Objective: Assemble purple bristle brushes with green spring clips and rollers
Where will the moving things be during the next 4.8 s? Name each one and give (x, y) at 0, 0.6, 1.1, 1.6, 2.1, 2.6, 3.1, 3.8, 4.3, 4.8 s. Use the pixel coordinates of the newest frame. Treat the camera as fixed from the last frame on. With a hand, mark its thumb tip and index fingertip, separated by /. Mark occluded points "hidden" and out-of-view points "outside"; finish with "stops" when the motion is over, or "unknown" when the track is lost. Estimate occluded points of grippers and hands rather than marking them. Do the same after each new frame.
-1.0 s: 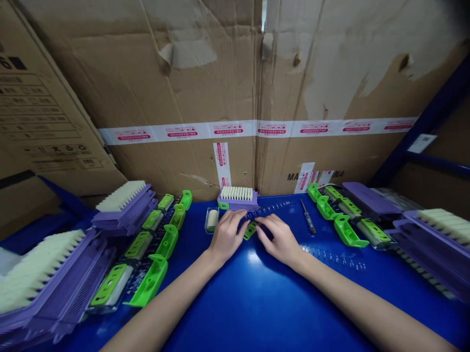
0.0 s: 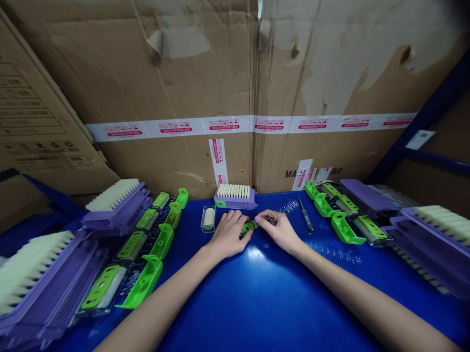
green slotted plate: (248, 228) (245, 233) (244, 222) (240, 216) (248, 223) (250, 223) (250, 221) (249, 219) stops
metal coil spring: (280, 212) (278, 208) (281, 220) (277, 222) (277, 222) (281, 215) (276, 225) (277, 219) (277, 211) (278, 214)
left hand: (251, 230)/(249, 224) (250, 234)/(250, 228) (248, 221)/(248, 214) (246, 210)/(243, 208) (251, 211)/(252, 216) (257, 219)/(256, 219) (250, 216)/(253, 210) (253, 217)/(253, 209) (254, 220)/(253, 206) (254, 222)/(252, 207)
right hand: (256, 217)/(256, 222) (259, 214)/(257, 218) (259, 219)/(255, 215) (255, 222)/(254, 215) (256, 223)/(255, 215) (257, 217)/(259, 211) (255, 224)/(252, 215) (256, 222)/(256, 212) stops

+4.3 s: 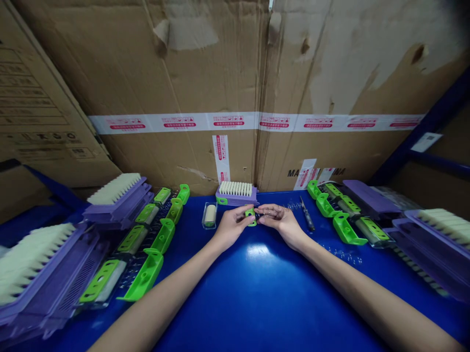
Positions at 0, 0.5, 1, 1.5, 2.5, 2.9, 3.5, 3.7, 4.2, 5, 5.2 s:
metal coil spring: (279, 209) (280, 212) (280, 212) (278, 215) (275, 221) (276, 224) (275, 223) (274, 222) (275, 220) (269, 221) (269, 227)

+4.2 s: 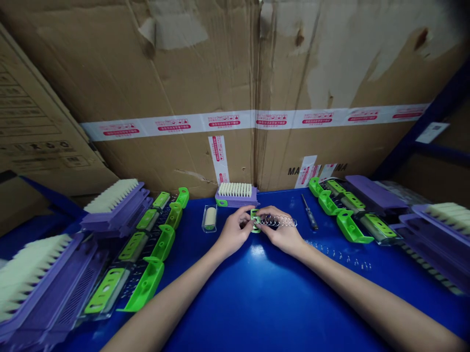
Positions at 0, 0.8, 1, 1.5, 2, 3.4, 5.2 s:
metal coil spring: (276, 221) (270, 222) (271, 229) (272, 235) (270, 231) (256, 209) (273, 205)
left hand: (255, 221)/(257, 209) (258, 224)/(260, 209) (257, 224)/(261, 210) (257, 225)/(261, 212) (257, 224)/(260, 208) (257, 219)/(256, 215) (244, 214)/(239, 200)
right hand: (258, 223)/(255, 216) (259, 221)/(255, 215) (258, 222)/(254, 215) (255, 222)/(255, 215) (257, 222)/(254, 215) (260, 215)/(257, 206) (300, 196)/(296, 195)

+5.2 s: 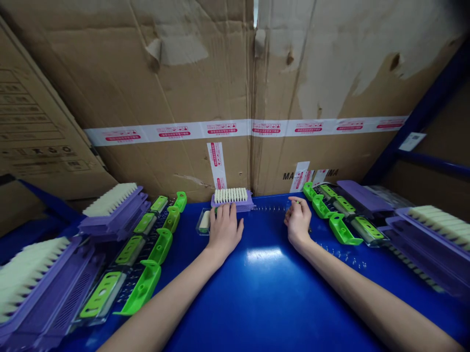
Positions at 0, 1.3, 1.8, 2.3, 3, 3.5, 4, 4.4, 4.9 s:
green slotted plate: hidden (284, 202) (280, 201) (282, 202) (279, 202) (278, 211) (277, 209) (276, 206) (275, 203)
purple bristle brush: (232, 200) (247, 208) (247, 208) (250, 209) stops
left hand: (241, 218)/(236, 204) (249, 224)/(251, 217) (242, 218)/(238, 203) (243, 220)/(239, 209) (245, 219)/(240, 210) stops
right hand: (294, 200)/(290, 199) (279, 203)/(281, 194) (276, 202)/(278, 195) stops

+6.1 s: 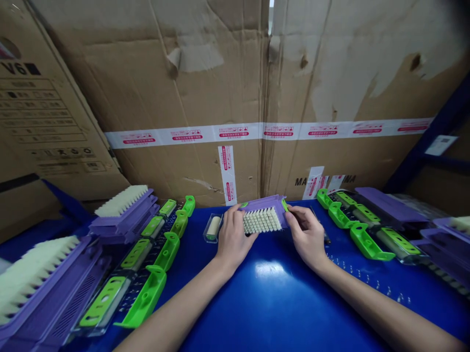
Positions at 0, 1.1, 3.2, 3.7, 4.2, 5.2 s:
green slotted plate: (285, 206) (260, 201) (255, 206) (257, 203) (254, 208) hidden
cream roller block: (214, 227) (214, 227) (212, 210) hidden hidden (241, 224)
clear plastic cover: (213, 230) (213, 230) (224, 219) stops
left hand: (254, 230)/(247, 215) (267, 237)/(249, 209) (219, 203)/(213, 204) unknown
right hand: (287, 216)/(287, 211) (268, 229)/(279, 198) (274, 226)/(277, 201) (273, 225)/(279, 200) (273, 226)/(274, 203) (268, 231)/(267, 206)

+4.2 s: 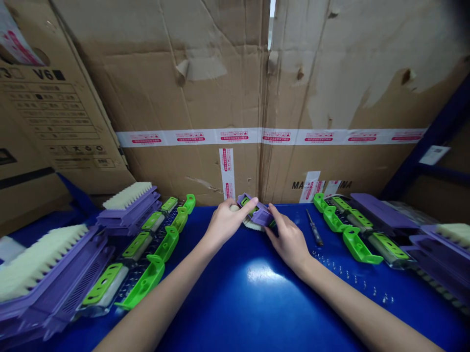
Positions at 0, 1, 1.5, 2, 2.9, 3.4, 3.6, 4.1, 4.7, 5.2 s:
cream roller block: hidden (237, 222) (238, 223) (235, 218) (231, 214) stops
right hand: (268, 225)/(268, 204) (262, 230)/(262, 205) (265, 226)/(263, 207) (273, 215)/(282, 198) (271, 216)/(275, 203) (275, 213)/(281, 200) (275, 212)/(281, 200) (275, 213)/(280, 201) (275, 213)/(279, 202) (272, 218)/(277, 201)

